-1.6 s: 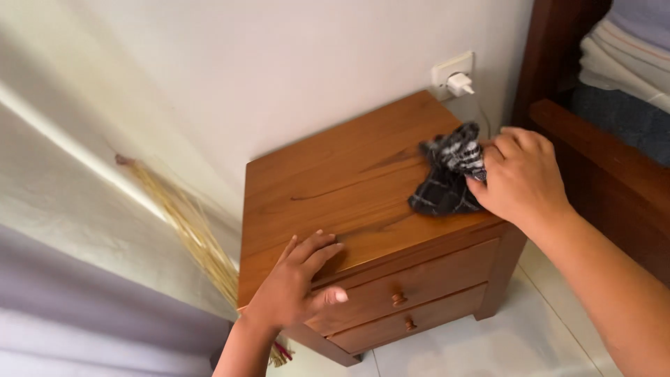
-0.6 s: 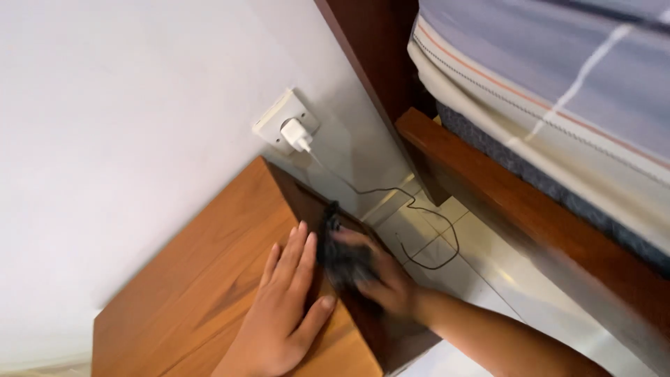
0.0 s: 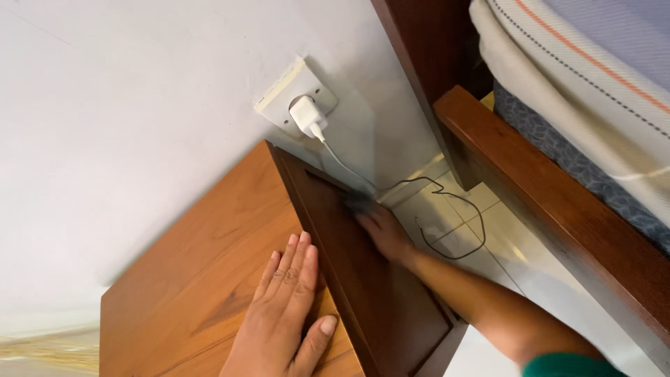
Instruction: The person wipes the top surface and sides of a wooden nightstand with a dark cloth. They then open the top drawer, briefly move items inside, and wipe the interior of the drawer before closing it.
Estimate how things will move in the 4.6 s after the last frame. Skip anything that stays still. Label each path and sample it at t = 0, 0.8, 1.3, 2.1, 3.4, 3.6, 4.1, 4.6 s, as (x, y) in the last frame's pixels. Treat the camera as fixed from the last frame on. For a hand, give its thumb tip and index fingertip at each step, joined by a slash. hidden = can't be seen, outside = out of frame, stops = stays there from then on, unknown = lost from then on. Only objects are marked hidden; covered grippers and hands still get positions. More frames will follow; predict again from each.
dark plaid cloth: (359, 203) (394, 261) (411, 277) outside outside outside outside outside
left hand: (329, 314)/(298, 242) (337, 325)/(317, 253) (338, 340)/(320, 269) outside outside outside outside outside
right hand: (364, 224)/(360, 217) (401, 278)/(396, 267) (413, 294)/(411, 284) outside outside outside outside outside

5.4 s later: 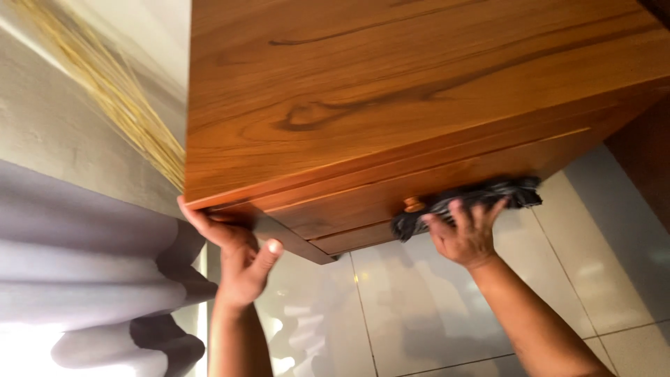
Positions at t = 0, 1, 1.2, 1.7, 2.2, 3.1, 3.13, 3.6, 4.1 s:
dark plaid cloth: (466, 204) (473, 215) (532, 194) (471, 266) (618, 184) (449, 176) (486, 168) (478, 214) (437, 227)
left hand: (277, 243)/(184, 195) (277, 244)/(176, 214) (286, 244)/(183, 212) (453, 297)/(453, 276) (293, 229)/(265, 215) (221, 231)/(184, 200) (219, 230)/(182, 201) (243, 230)/(175, 218) (240, 234)/(182, 225)
right hand: (444, 218)/(443, 209) (471, 207)/(505, 198) (508, 190)/(546, 177) (475, 262)/(500, 207) (467, 221)/(509, 186) (411, 207)/(430, 177) (446, 196)/(474, 167) (450, 227)/(468, 219) (415, 235)/(433, 223)

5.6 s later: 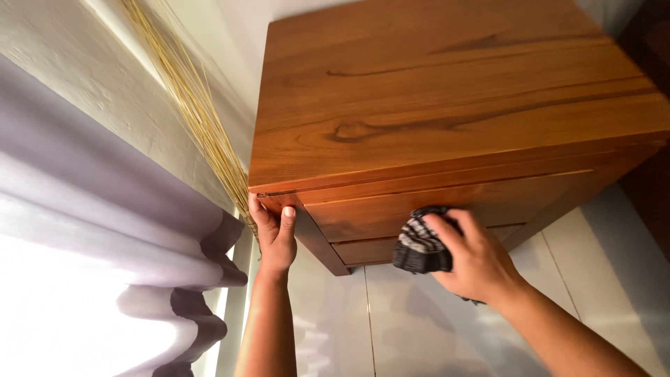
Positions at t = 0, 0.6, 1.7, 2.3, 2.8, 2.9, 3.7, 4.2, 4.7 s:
dark plaid cloth: (424, 243) (433, 290) (563, 36) (563, 36) (563, 36) (563, 36) (565, 11) (384, 286) (358, 250)
wooden drawer with knob: (434, 207) (457, 243) (462, 272) (462, 272) (462, 272) (462, 272) (462, 272) (474, 296) (477, 310)
gray fabric bag: hidden (429, 211) (454, 200) (434, 165) (383, 177) (390, 180) (455, 202) stops
white charger with cable: hidden (399, 209) (410, 206) (392, 183) (396, 190) (397, 191) (406, 205) stops
left hand: (292, 210)/(258, 183) (357, 266)/(349, 232) (405, 255)/(453, 258) (401, 168)/(397, 152) (376, 202)/(386, 181) (373, 191)/(374, 172) (357, 230)/(356, 218) (378, 320)/(370, 267) (382, 346)/(370, 293)
right hand: (437, 266)/(430, 216) (452, 313)/(431, 258) (501, 119)/(490, 99) (437, 199)/(436, 195) (407, 140)/(397, 123) (416, 144)/(410, 129) (564, 68)/(561, 13) (407, 291)/(382, 272) (362, 252)/(360, 229)

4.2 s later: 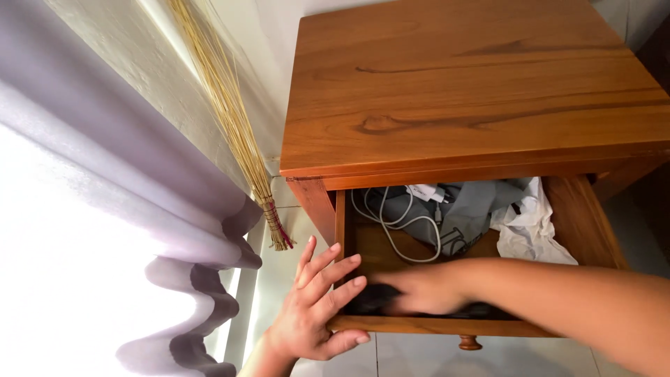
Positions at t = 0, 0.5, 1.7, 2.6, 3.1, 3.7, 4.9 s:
dark plaid cloth: (379, 299) (356, 262) (624, 323) outside outside outside (666, 250)
wooden drawer with knob: (469, 319) (470, 334) (447, 337) (534, 339) (534, 339) (534, 339) (465, 275)
gray fabric bag: (459, 215) (459, 215) (459, 215) (459, 215) (459, 215) (489, 228) (481, 212)
white charger with cable: (406, 218) (406, 218) (406, 218) (406, 218) (426, 241) (432, 212) (428, 220)
crumpled white tissue: (529, 228) (529, 228) (529, 228) (560, 263) (436, 208) (452, 203) hidden
left hand: (369, 336)/(365, 283) (371, 363)/(363, 310) (324, 332)/(327, 319) (539, 288)/(551, 283) (438, 218)/(425, 201) (450, 278)/(437, 256) (368, 323)/(365, 273)
right hand: (401, 307)/(378, 285) (359, 265)/(359, 241) (626, 329)/(584, 297) outside outside outside (664, 301)/outside

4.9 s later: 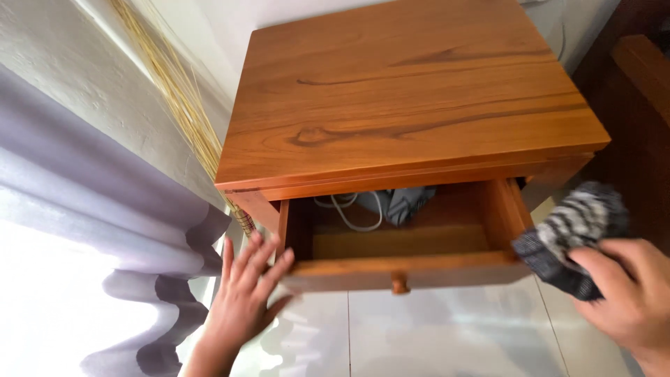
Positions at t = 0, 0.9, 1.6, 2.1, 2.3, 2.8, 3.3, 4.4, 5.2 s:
dark plaid cloth: (574, 241) (448, 318) (423, 299) (430, 342) (445, 326) (405, 276) (361, 293) (358, 325) (359, 327)
wooden drawer with knob: (400, 264) (405, 205) stops
wooden drawer with knob: hidden (403, 253) (410, 247) (412, 287) (401, 287) (398, 306) (392, 311) (403, 317) (411, 328)
left hand: (297, 303)/(291, 255) (319, 215)/(277, 177) (299, 272)/(299, 267) (350, 311)/(351, 286) (347, 326)/(340, 314) (332, 346)/(335, 334) (330, 321)/(321, 271) (336, 314)/(331, 270) (337, 306)/(342, 284)
right hand: (571, 288)/(580, 261) (465, 338)/(447, 310) (415, 293)/(405, 262) (447, 354)/(422, 324) (458, 333)/(437, 304) (407, 305)/(398, 284) (377, 302)/(373, 294) (355, 291)/(353, 275) (371, 324)/(361, 307)

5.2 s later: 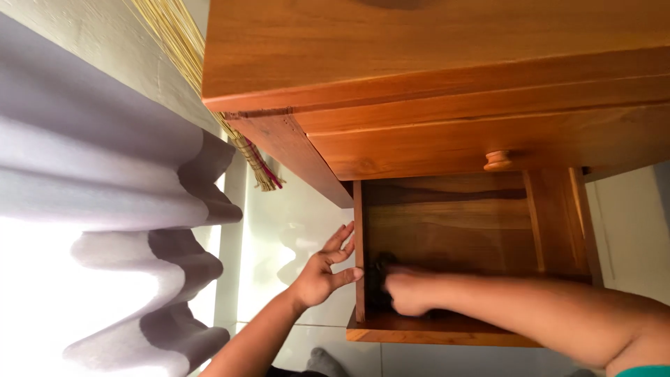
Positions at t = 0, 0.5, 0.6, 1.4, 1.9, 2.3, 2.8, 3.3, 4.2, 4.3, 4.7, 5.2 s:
dark plaid cloth: (380, 281) (392, 213) (493, 199) (537, 197) (544, 303) (506, 248) (383, 177) (424, 275) (403, 282) (408, 281) (434, 287) (374, 221)
wooden drawer with knob: (471, 316) (460, 321) (458, 321) (445, 309) (441, 299) (448, 292) (466, 276) (487, 286) (491, 314) (491, 317) (495, 328) (462, 313)
left hand: (361, 273)/(364, 242) (361, 279)/(357, 238) (361, 281)/(368, 265) (342, 274)/(354, 265) (337, 271)/(354, 265) (346, 267)/(363, 249) (364, 306)/(348, 252) (376, 319)/(356, 252) (388, 343)/(376, 328) (387, 346)/(369, 335) (388, 353)/(380, 334) (266, 283)/(257, 287)
right hand: (394, 277)/(381, 257) (415, 233)/(406, 217) (451, 202)/(450, 187) (497, 220)/(494, 212) (509, 271)/(509, 256) (470, 264)/(478, 232) (404, 194)/(390, 168) (417, 278)/(384, 272) (438, 293)/(422, 286) (448, 290)/(426, 277) (462, 298)/(439, 281) (340, 255)/(339, 241)

